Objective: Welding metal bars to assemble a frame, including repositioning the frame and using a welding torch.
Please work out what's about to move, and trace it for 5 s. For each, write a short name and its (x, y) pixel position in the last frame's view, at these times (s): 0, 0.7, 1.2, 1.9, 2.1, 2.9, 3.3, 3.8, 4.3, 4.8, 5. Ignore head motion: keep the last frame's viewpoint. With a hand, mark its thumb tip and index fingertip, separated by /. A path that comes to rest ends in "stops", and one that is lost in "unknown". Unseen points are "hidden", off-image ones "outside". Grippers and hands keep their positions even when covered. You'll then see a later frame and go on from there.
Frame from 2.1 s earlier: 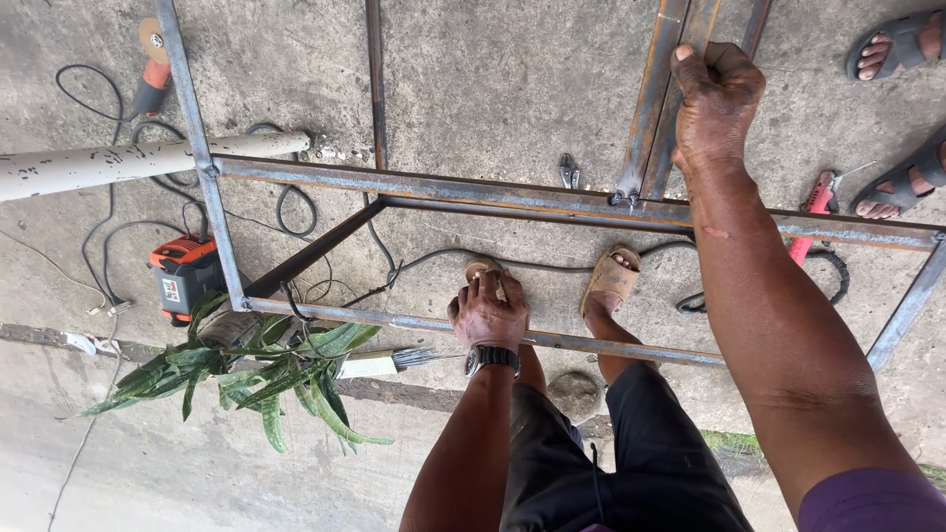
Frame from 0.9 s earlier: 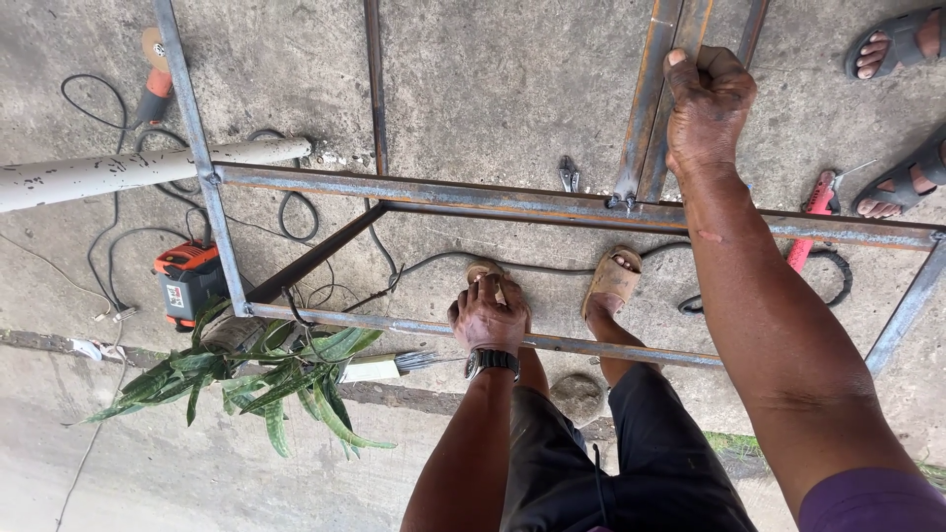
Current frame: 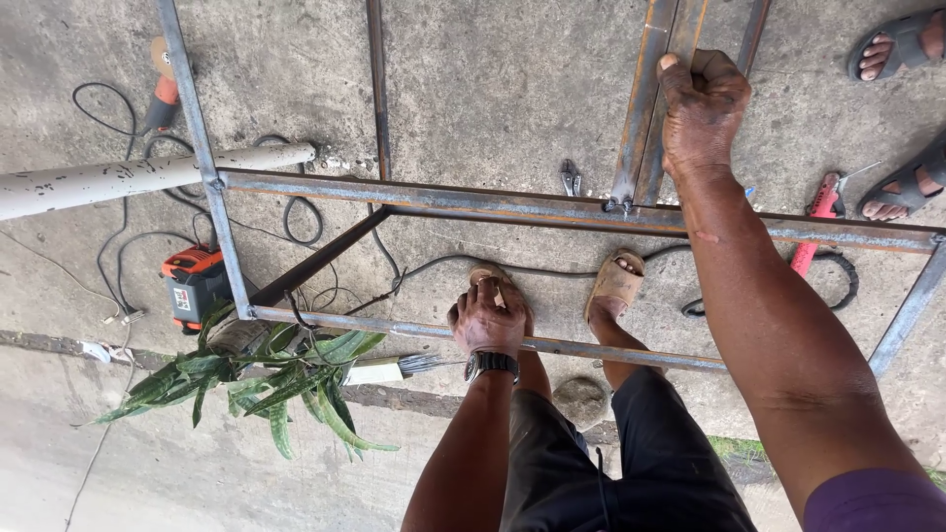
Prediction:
short rusty angle iron bar: (670, 86) (675, 72) (680, 53) (713, 290) (578, 391) outside outside outside (328, 481) (345, 474) (335, 484)
left hand: (505, 286)/(499, 287) (505, 286)/(497, 286) (505, 281)/(499, 285) outside (322, 502)/(319, 488) outside/(255, 527) outside outside (359, 501)/(347, 491) (375, 512)/(369, 499) (359, 518)/(355, 505)
right hand: (667, 57)/(668, 65) (668, 56)/(669, 69) (678, 43)/(680, 58) (749, 403)/(753, 409) (684, 488)/(695, 486) outside/(478, 516) (659, 476)/(668, 458) (631, 453)/(641, 434) (561, 489)/(579, 469) (510, 469)/(529, 452) (463, 451)/(482, 434)

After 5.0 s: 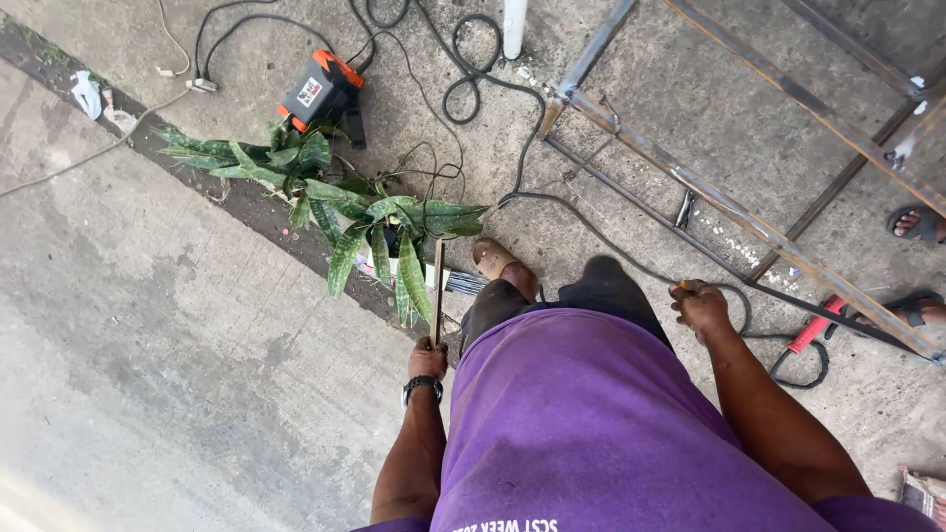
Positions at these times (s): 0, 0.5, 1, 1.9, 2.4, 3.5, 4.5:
short rusty angle iron bar: (436, 307) (413, 249) (360, 117) outside outside outside outside
left hand: (451, 346)/(438, 338) (405, 292)/(391, 272) (364, 156)/(361, 122) outside outside outside outside
right hand: (670, 287)/(677, 286) (551, 155)/(551, 154) (492, 36)/(496, 32) outside outside outside outside

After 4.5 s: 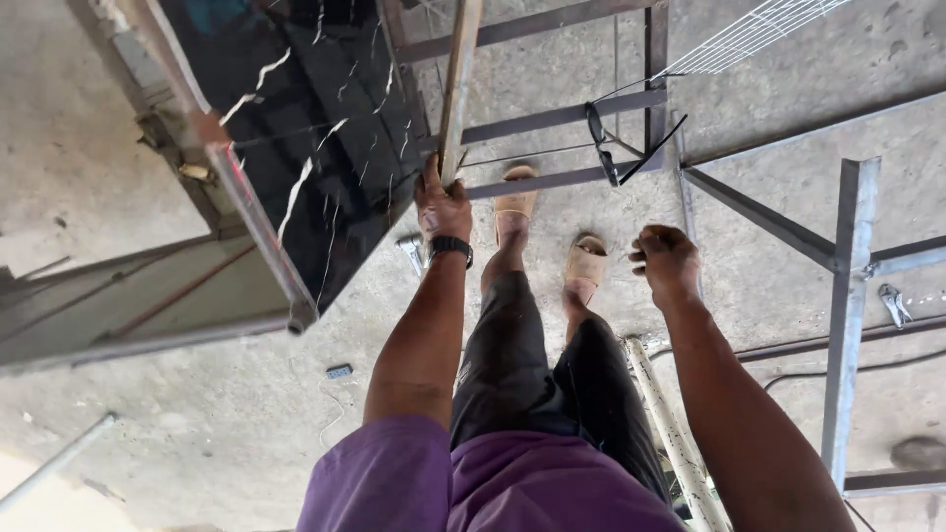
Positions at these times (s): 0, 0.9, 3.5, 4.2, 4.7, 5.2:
short rusty angle iron bar: (460, 74) (422, 148) stops
black sunglasses: (606, 145) (620, 225) hidden hidden hidden hidden
left hand: (457, 182)/(433, 155) (472, 267)/(465, 255) outside (380, 473)/(387, 459) outside outside/(441, 526)
right hand: (643, 232)/(645, 230) (640, 222)/(653, 221) outside outside outside outside

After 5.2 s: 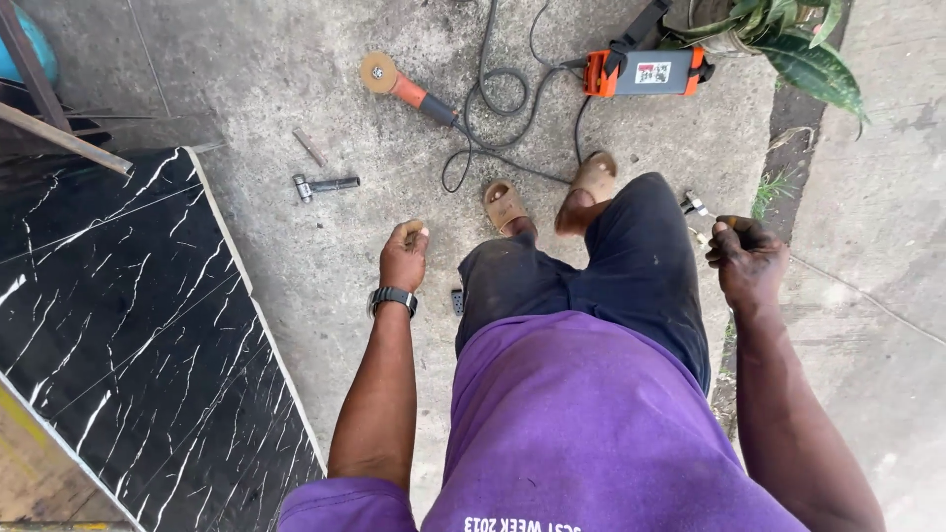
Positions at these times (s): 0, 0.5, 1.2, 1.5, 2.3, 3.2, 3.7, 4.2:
left hand: (424, 236)/(424, 225) (515, 207)/(509, 204) outside outside outside unknown
right hand: (722, 224)/(716, 227) outside outside outside unknown

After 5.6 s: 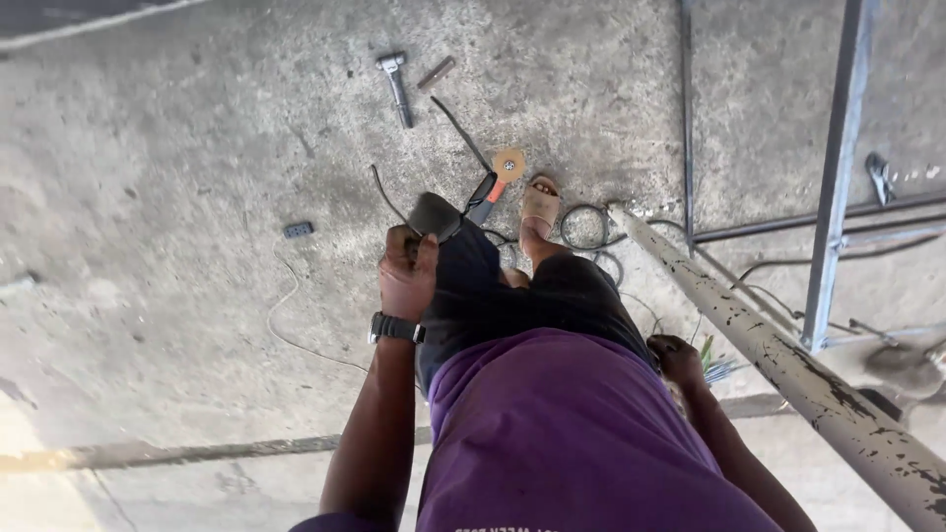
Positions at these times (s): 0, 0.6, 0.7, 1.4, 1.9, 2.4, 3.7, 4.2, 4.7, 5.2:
black sunglasses: (461, 210) (402, 190) (388, 200) hidden hidden (395, 172) outside outside outside outside
orange angle grinder: (498, 185) (498, 185) (498, 185) (498, 184) (539, 193) (559, 210) hidden hidden hidden (511, 46)
left hand: (426, 233)/(419, 242) (377, 191)/(374, 180) (368, 192)/(363, 187) unknown
right hand: (648, 335)/(652, 332) (578, 267)/(577, 269) (540, 255)/(541, 255) (482, 196)/(506, 196) (525, 190)/(535, 197) (507, 219)/(524, 231) outside outside outside outside

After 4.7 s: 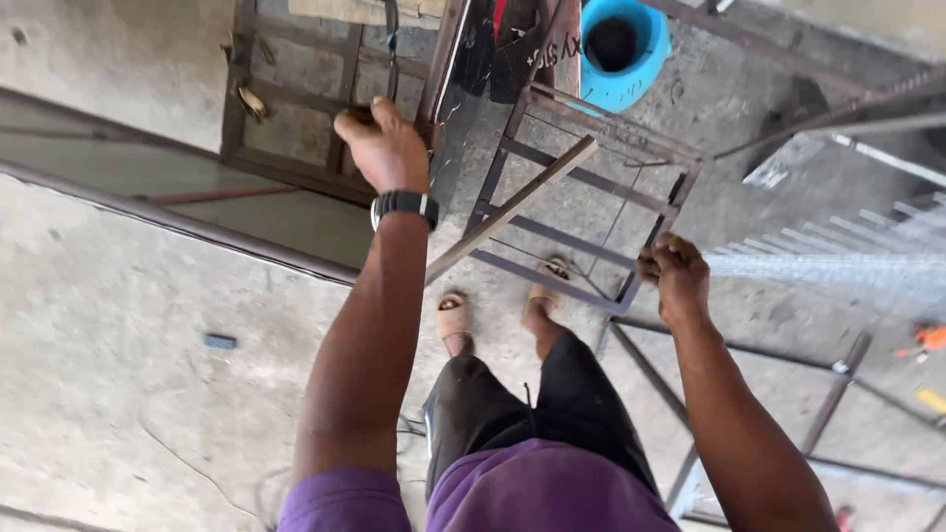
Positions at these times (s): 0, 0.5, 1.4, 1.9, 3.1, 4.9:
black sunglasses: (390, 66) (386, 77) (396, 57) (378, 32) outside hidden
left hand: (378, 102)/(359, 106) (369, 96)/(368, 117) (388, 97)/(378, 97) (405, 87)/(402, 66) (395, 34)/(383, 43) (628, 70)/(605, 42)
right hand: (657, 241)/(660, 237) (652, 96)/(667, 94) (757, 270)/(758, 262) (849, 176)/(846, 164) (717, 236)/(714, 239) unknown

